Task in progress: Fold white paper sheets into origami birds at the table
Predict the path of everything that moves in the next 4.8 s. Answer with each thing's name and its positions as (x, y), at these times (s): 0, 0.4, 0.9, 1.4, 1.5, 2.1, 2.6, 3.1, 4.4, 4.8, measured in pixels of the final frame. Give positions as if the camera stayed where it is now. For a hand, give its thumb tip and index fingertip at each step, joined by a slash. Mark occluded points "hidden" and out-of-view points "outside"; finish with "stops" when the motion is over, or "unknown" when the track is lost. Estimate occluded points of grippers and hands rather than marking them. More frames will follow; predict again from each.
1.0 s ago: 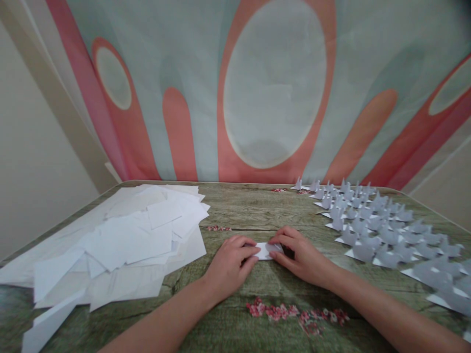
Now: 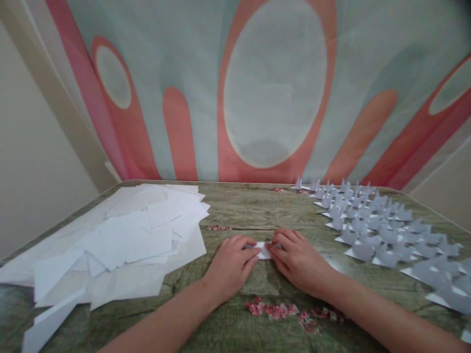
left hand: (257, 258)/(264, 253) (261, 270)/(265, 255) (264, 275)/(264, 256) (265, 277)/(264, 256) (265, 277)/(264, 257) (266, 284)/(269, 260) (266, 282)/(267, 259) (254, 277)/(249, 264) (247, 257)/(258, 237) (250, 259)/(256, 259)
right hand: (274, 255)/(265, 249) (276, 258)/(268, 252) (285, 278)/(265, 257) (284, 276)/(272, 260) (287, 273)/(278, 260) (294, 266)/(286, 264) (277, 270)/(270, 258) (279, 268)/(273, 258) (274, 259)/(264, 252) (282, 255)/(263, 253)

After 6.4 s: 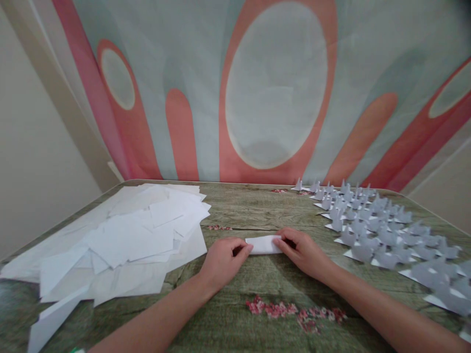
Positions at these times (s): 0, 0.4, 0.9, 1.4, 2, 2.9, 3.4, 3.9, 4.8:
left hand: (251, 246)/(247, 258) (269, 274)/(270, 252) unknown
right hand: (276, 241)/(277, 247) (275, 240)/(280, 248) (275, 240)/(273, 235) (275, 241)/(273, 241) (274, 240)/(273, 240) (272, 254)/(268, 240) (272, 255)/(269, 241) (269, 257)/(261, 247) (271, 255)/(259, 247)

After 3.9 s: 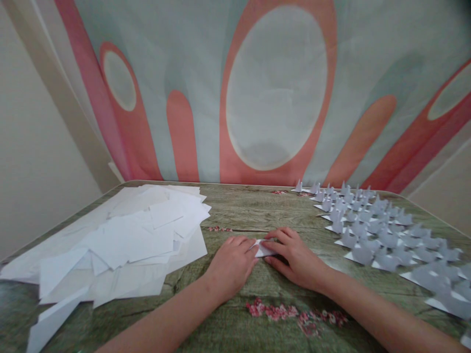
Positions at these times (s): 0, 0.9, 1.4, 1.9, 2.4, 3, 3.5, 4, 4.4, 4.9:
small folded white paper: (261, 248) (260, 249) (259, 248) (258, 249) (258, 247) (260, 249) (260, 249) (259, 249) (265, 251) (272, 228)
left hand: (258, 260)/(262, 249) (261, 270)/(261, 252) (261, 273)/(264, 255) (262, 280)/(263, 260) (262, 277)/(261, 262) (262, 276)/(261, 264) (257, 279)/(250, 266) (247, 266)/(248, 270) (250, 243)/(256, 231) (266, 236)/(262, 220)
right hand: (270, 259)/(261, 248) (271, 257)/(260, 249) (274, 263)/(261, 252) (273, 262)/(259, 249) (273, 274)/(259, 258) (279, 265)/(270, 258) (286, 261)/(279, 256) (275, 254)/(273, 245) (268, 261)/(271, 246) (277, 227)/(278, 238)

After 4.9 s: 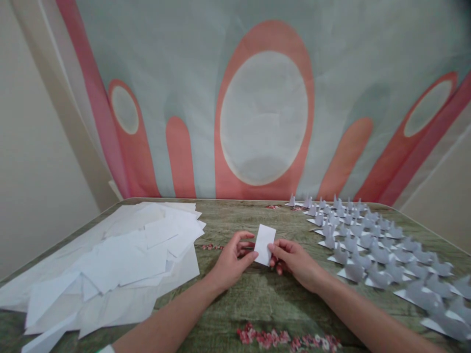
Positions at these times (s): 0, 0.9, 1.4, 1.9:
small folded white paper: (264, 245) (260, 255) stops
left hand: (259, 254)/(254, 238) (259, 257)/(261, 243) stops
right hand: (269, 244)/(271, 255) (275, 247)/(277, 239) (272, 251)/(271, 247) (268, 260)/(265, 254)

